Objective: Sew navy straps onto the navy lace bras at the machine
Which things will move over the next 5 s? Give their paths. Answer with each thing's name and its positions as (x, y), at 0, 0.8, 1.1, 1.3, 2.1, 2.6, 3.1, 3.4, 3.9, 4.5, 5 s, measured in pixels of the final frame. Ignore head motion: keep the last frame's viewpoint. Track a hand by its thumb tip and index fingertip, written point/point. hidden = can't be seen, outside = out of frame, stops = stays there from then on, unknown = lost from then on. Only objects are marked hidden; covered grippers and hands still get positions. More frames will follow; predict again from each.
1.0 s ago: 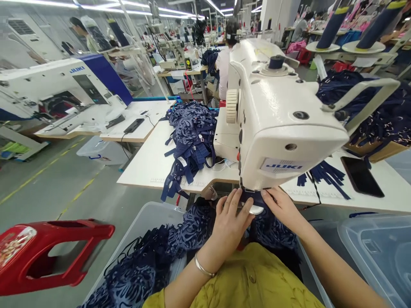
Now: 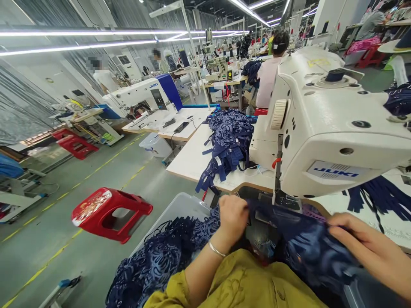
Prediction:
navy lace bra: (302, 241) (308, 247) (307, 244) (308, 244) (310, 239) (313, 244) (314, 245) (312, 243) (307, 241) (305, 237) (308, 235)
navy strap with metal slider: hidden hidden hidden hidden hidden hidden outside (320, 201) (312, 201) (309, 201) (309, 201)
left hand: (244, 205)/(248, 206) (280, 222)/(293, 208) (278, 219)/(291, 205) (277, 218)/(291, 205) (270, 213)/(290, 204) (274, 215)/(294, 207) (300, 271)/(300, 213) (297, 223)/(298, 217) (290, 227)/(302, 220) (288, 226)/(302, 219) (291, 224)/(302, 216)
right hand: (318, 223)/(315, 224) (303, 198)/(303, 199) (302, 197)/(305, 198) (302, 196)/(303, 197) (331, 190)/(329, 194) (351, 169)/(350, 177) outside (318, 198)/(316, 203) (303, 197)/(308, 202) (302, 197)/(303, 199) (304, 195)/(301, 196)

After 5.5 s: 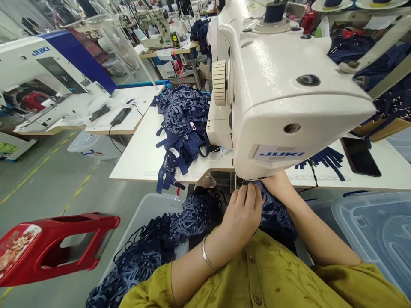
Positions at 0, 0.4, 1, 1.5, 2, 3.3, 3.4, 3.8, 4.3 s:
navy lace bra: (271, 212) (272, 211) (270, 211) (270, 213) (270, 213) (253, 208) (250, 208) (236, 208) (240, 232)
navy strap with metal slider: hidden hidden hidden hidden hidden hidden hidden (267, 173) outside
left hand: (261, 201)/(257, 186) (261, 200)/(257, 184) (261, 200)/(254, 184) (260, 203)/(256, 186) (262, 200)/(257, 185) (231, 197)/(227, 198) (222, 202)/(214, 211) (186, 200)/(181, 199) (171, 196)/(169, 192)
right hand: (254, 169)/(249, 162) (255, 169)/(250, 161) (253, 167)/(249, 162) (254, 169)/(250, 166) (255, 169)/(251, 165) (253, 166)/(249, 157) (253, 166)/(250, 156) (275, 169)/(265, 171) outside

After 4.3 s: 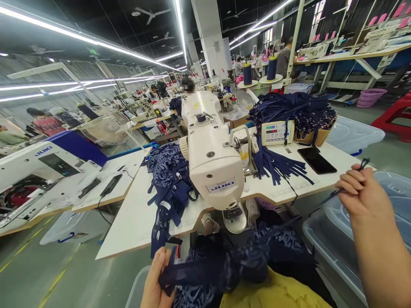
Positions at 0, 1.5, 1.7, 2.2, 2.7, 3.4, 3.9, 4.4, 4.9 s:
navy lace bra: (234, 265) (251, 265) (249, 262) (254, 258) (253, 253) (253, 255) (253, 250) (252, 245) (253, 247)
navy strap with metal slider: (344, 185) (244, 242) (249, 247) (250, 242) (253, 235) (253, 223) stops
left hand: (167, 252)/(165, 250) (238, 248)/(242, 246) (241, 252)/(246, 251) (248, 257)/(253, 257) (249, 249)/(244, 251) (244, 242)/(244, 242) (242, 230)/(241, 229) stops
right hand: (364, 159)/(355, 172) (245, 254)/(248, 259) (245, 246)/(244, 249) (247, 237)/(246, 242) (253, 232)/(256, 231) (253, 231)/(254, 236) (233, 102)/(233, 103) (220, 79)/(226, 87) (185, 32)/(191, 32)

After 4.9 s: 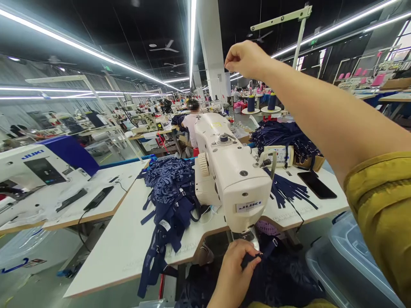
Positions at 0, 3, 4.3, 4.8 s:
navy lace bra: (271, 278) hidden (278, 278) (279, 283)
navy strap with metal slider: (270, 248) hidden (281, 243) (290, 258)
right hand: (219, 71)/(222, 71) (249, 90)/(245, 87) (276, 258)/(274, 255) (275, 266)/(279, 268)

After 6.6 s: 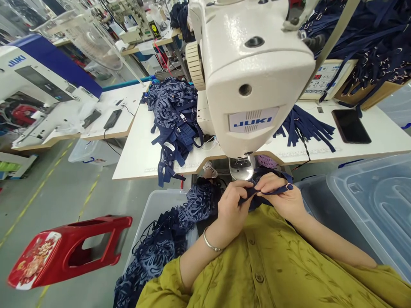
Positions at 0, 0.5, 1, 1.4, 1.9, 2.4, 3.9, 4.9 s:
navy lace bra: (256, 200) (254, 201) (253, 189) (260, 189) (262, 186) (260, 195) (255, 190) (262, 187)
navy strap with metal slider: (280, 189) (280, 194) (258, 164) (255, 159) (253, 159) (268, 170) (254, 164) (249, 159)
left hand: (251, 193)/(247, 201) (251, 193)/(241, 201) (242, 188)/(236, 176) (247, 187)/(251, 176) (249, 186)/(252, 174) (251, 182)/(249, 179) (244, 187)/(248, 178) (245, 182)/(250, 171)
right hand: (257, 192)/(263, 193) (257, 193)/(261, 195) (247, 172)/(248, 170) (250, 162)/(250, 161) (249, 161)/(253, 163) (255, 181)/(256, 183) (245, 168)/(245, 168) (248, 154)/(250, 155)

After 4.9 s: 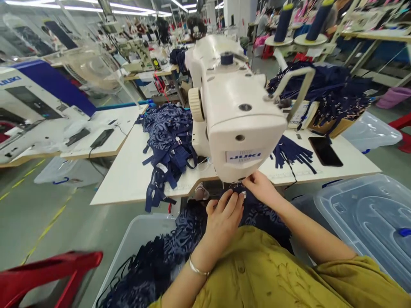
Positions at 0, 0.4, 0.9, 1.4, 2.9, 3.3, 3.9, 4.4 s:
navy lace bra: (257, 212) (257, 213) (257, 213) (258, 214) (255, 225) (254, 216) (259, 212) (259, 212)
navy strap with metal slider: (243, 182) (243, 183) (244, 185) (245, 187) (260, 201) (245, 186) (245, 183) hidden
left hand: (240, 207)/(244, 196) (240, 206)/(243, 194) (242, 204)/(242, 190) (247, 211)/(247, 199) (245, 211)/(244, 208) (241, 215)/(246, 201) (242, 206)/(244, 194) (242, 203)/(242, 188)
right hand: (242, 178)/(243, 179) (241, 177)/(241, 180) (240, 175)/(236, 175) (244, 192)/(250, 194) (250, 209)/(249, 208) (240, 193)/(243, 190) (240, 177)/(239, 177) (238, 174)/(236, 175)

